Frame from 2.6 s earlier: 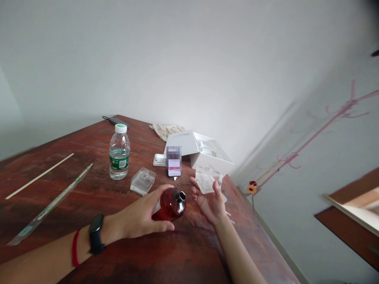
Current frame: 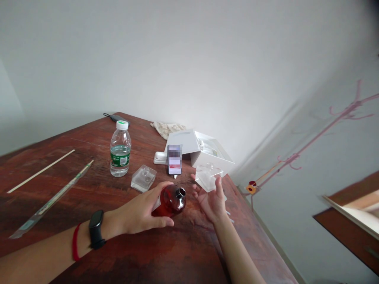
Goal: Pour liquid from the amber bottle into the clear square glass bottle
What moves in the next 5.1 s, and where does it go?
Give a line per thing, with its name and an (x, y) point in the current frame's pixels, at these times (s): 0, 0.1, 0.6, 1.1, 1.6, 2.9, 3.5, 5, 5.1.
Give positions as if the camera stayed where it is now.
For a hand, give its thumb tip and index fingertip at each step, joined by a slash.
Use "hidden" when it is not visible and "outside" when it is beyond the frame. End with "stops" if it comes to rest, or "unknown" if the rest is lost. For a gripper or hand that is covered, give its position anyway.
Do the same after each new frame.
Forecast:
clear square glass bottle: (208, 177) (208, 177) (207, 177) (207, 178) (207, 177) (201, 183) (200, 184) (201, 186) (202, 186)
left hand: (174, 226)/(174, 185) (174, 225)/(174, 185) (174, 226)/(174, 185) (174, 226)/(174, 184) (175, 226)/(175, 185) (173, 219)/(172, 181) (174, 217)/(174, 183) (175, 220)/(176, 184) (175, 220)/(177, 184)
right hand: (217, 177)/(201, 173) (218, 177)/(201, 173) (220, 177)/(200, 173) (219, 176)/(200, 174) (219, 176)/(199, 173) (209, 191)/(201, 175) (208, 192)/(198, 174) (203, 198)/(203, 168) (204, 199)/(203, 169)

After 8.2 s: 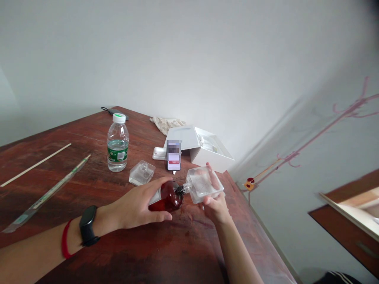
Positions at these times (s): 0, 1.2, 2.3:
right hand: (205, 200)/(207, 166) (204, 199)/(207, 164) (198, 197)/(201, 158)

